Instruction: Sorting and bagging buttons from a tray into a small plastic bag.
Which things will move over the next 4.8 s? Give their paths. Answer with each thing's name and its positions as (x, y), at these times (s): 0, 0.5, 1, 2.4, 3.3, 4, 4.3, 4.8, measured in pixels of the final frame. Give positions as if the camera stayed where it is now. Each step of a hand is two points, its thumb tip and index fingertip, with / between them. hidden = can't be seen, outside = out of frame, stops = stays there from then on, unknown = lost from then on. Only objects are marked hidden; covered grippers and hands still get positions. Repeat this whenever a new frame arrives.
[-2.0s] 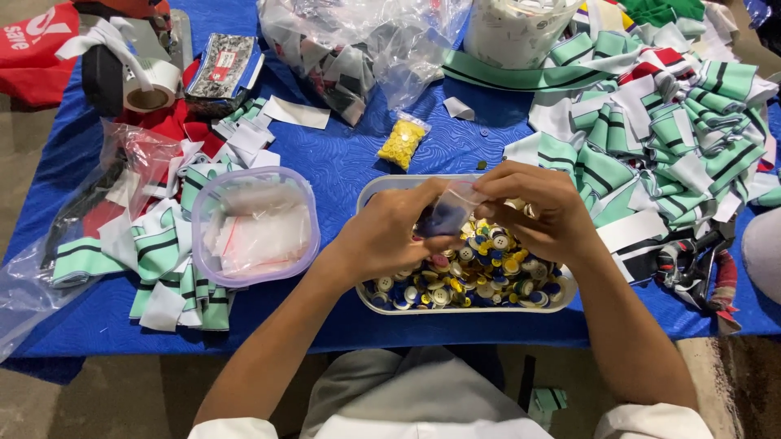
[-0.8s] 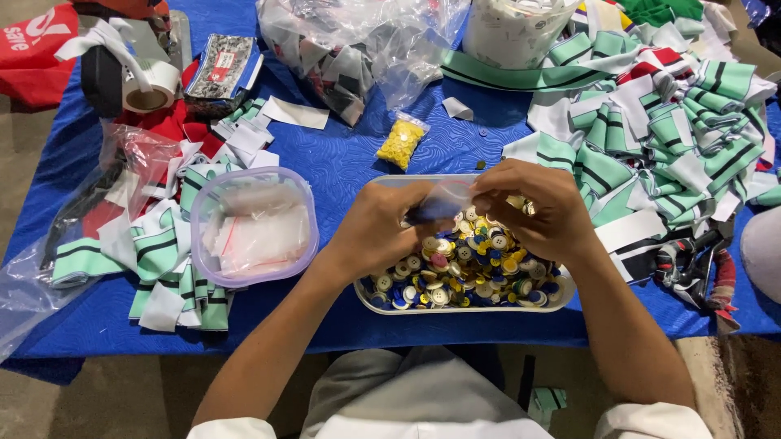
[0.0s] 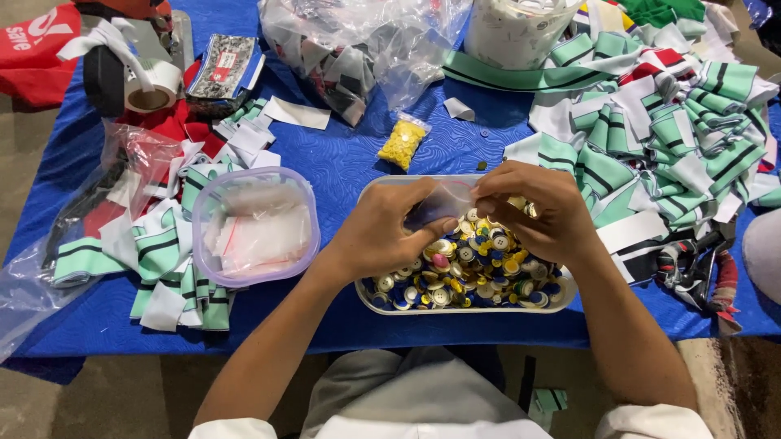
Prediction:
small clear zip bag of blue buttons: (439, 204) (438, 182) (433, 189) (425, 185) (435, 193) (432, 193) (433, 194) (429, 188)
left hand: (455, 225)/(449, 209) (452, 205)/(449, 165) (448, 211)/(442, 183) (445, 202)/(444, 163) (449, 209)/(453, 179) (451, 210)/(449, 174) (452, 213)/(452, 175) (449, 206)/(439, 169)
right hand: (483, 200)/(470, 194) (479, 197)/(462, 184) (453, 256)/(439, 230) (472, 213)/(457, 208) (476, 221)/(453, 208) (472, 216)/(460, 209) (471, 215)/(457, 212) (472, 207)/(452, 199)

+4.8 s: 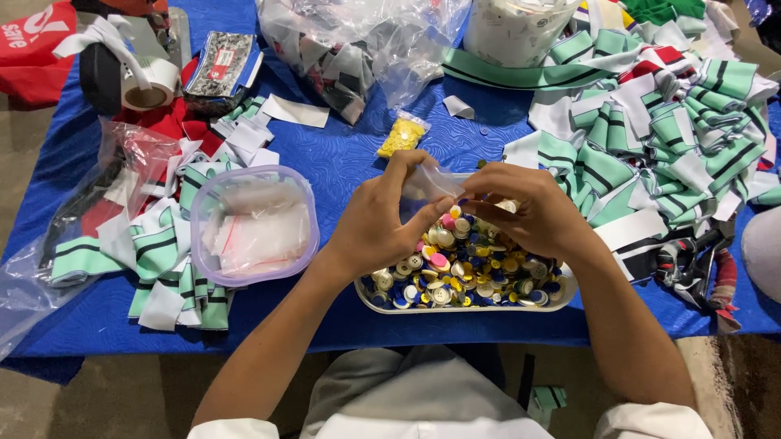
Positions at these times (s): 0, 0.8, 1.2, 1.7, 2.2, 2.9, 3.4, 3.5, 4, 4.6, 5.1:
small clear zip bag of blue buttons: (428, 187) (437, 201) (440, 181) (437, 185) (429, 183) (437, 194) (436, 200) (441, 204) (432, 192) (437, 176) (441, 185)
left hand: (449, 204)/(438, 167) (454, 223)/(457, 178) (442, 214)/(444, 156) (448, 215)/(446, 165) (448, 210)/(440, 160) (454, 215)/(450, 171) (455, 213)/(455, 186) (460, 224)/(461, 187) (452, 209)/(454, 167) (439, 206)/(450, 154) (446, 214)/(449, 180)
right hand: (471, 205)/(451, 197) (486, 187)/(471, 177) (461, 219)/(448, 213) (450, 255)/(437, 240) (475, 209)/(450, 201) (465, 221)/(454, 214) (475, 203)/(466, 199) (481, 201)/(471, 196) (485, 186)/(469, 173) (454, 251)/(443, 232) (464, 229)/(444, 222)

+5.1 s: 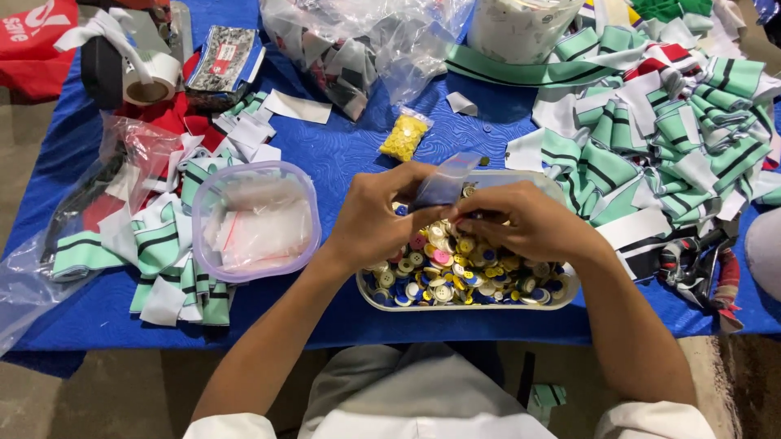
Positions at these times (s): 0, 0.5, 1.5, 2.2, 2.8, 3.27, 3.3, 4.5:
small clear zip bag of blue buttons: (444, 182) (425, 178) (431, 178) (437, 190) (445, 206) (442, 182) (442, 184) (435, 179)
left hand: (449, 211)/(452, 177) (447, 196)/(443, 164) (450, 202)/(449, 164) (456, 206)/(447, 184) (461, 223)/(467, 192) (449, 211)/(452, 160) (448, 210)/(451, 161) (443, 198)/(445, 157)
right hand: (467, 227)/(447, 220) (479, 212)/(455, 202) (468, 216)/(456, 210) (488, 208)/(478, 209) (489, 195)/(479, 184) (471, 205)/(460, 198) (471, 205)/(462, 199) (479, 207)/(452, 199)

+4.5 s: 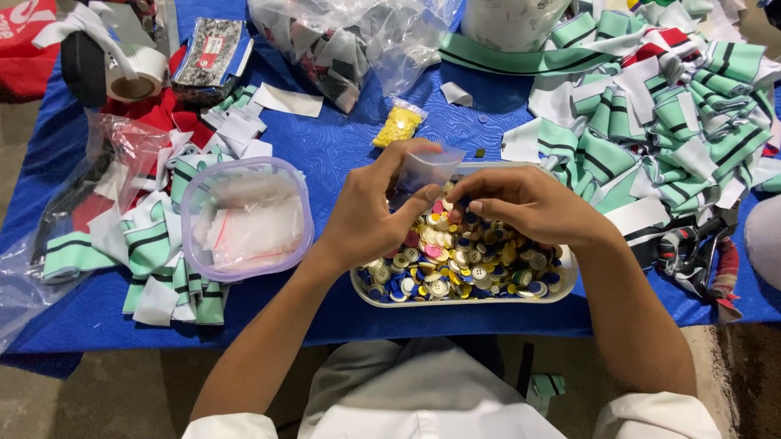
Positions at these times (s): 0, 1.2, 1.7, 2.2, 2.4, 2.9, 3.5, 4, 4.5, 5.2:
small clear zip bag of blue buttons: (427, 172) (438, 204) (433, 185) (433, 164) (435, 165) (437, 173) (436, 178) (431, 179) (427, 177) (423, 169)
left hand: (436, 192)/(436, 149) (456, 217)/(457, 186) (450, 208)/(448, 159) (437, 196)/(441, 124) (438, 198)/(437, 133) (438, 201)/(441, 143) (442, 204)/(444, 167) (441, 202)/(440, 164) (441, 197)/(444, 161) (439, 192)/(434, 150)
right hand: (473, 200)/(445, 193) (477, 199)/(471, 187) (468, 194)/(455, 185) (460, 208)/(447, 196) (460, 210)/(444, 196) (458, 211)/(444, 198) (459, 212)/(450, 201) (458, 240)/(441, 218) (461, 230)/(445, 215) (468, 206)/(445, 204)

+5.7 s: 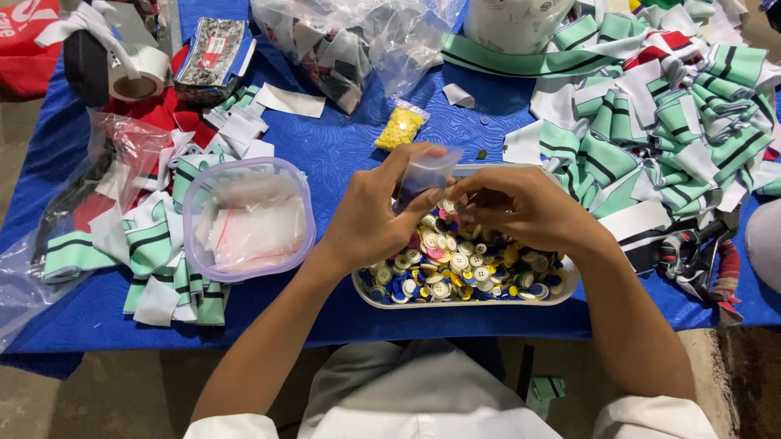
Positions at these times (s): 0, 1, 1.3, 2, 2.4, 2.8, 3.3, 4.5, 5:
small clear zip bag of blue buttons: (427, 173) (434, 200) (435, 207) (439, 199) (447, 200) (441, 199) (441, 189) (437, 187) (427, 183)
left hand: (443, 195)/(444, 152) (460, 213)/(451, 189) (460, 223)/(449, 199) (458, 227)/(456, 177) (457, 234)/(459, 180) (454, 227)/(453, 184) (450, 217)/(452, 184) (448, 207)/(443, 186) (442, 200)/(449, 175)
right hand: (467, 219)/(450, 201) (474, 194)/(459, 186) (475, 204)/(470, 191) (479, 200)/(467, 195) (490, 186)/(478, 183) (484, 188)/(471, 180) (488, 186)/(474, 175) (477, 186)/(463, 174) (451, 255)/(434, 215)

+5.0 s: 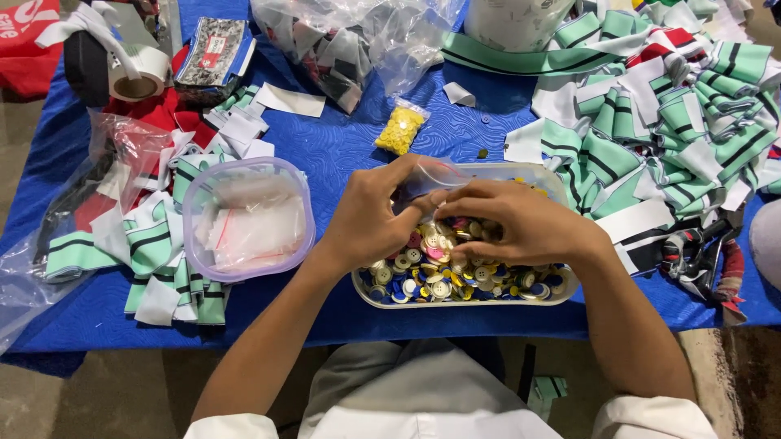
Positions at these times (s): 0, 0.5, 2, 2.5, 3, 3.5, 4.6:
small clear zip bag of blue buttons: (427, 183) (424, 177) (428, 187) (438, 209) (435, 205) (443, 201) (447, 190)
left hand: (442, 200)/(449, 175) (443, 190)/(442, 169) (449, 200)/(442, 178) (460, 220)/(456, 192) (461, 223)/(461, 185) (449, 233)/(458, 184) (442, 220)/(452, 181)
right hand: (452, 255)/(434, 215) (464, 222)/(444, 209) (471, 198)/(456, 193) (477, 208)/(472, 194) (475, 208)/(465, 194) (477, 194)/(468, 195) (490, 179)/(475, 175)

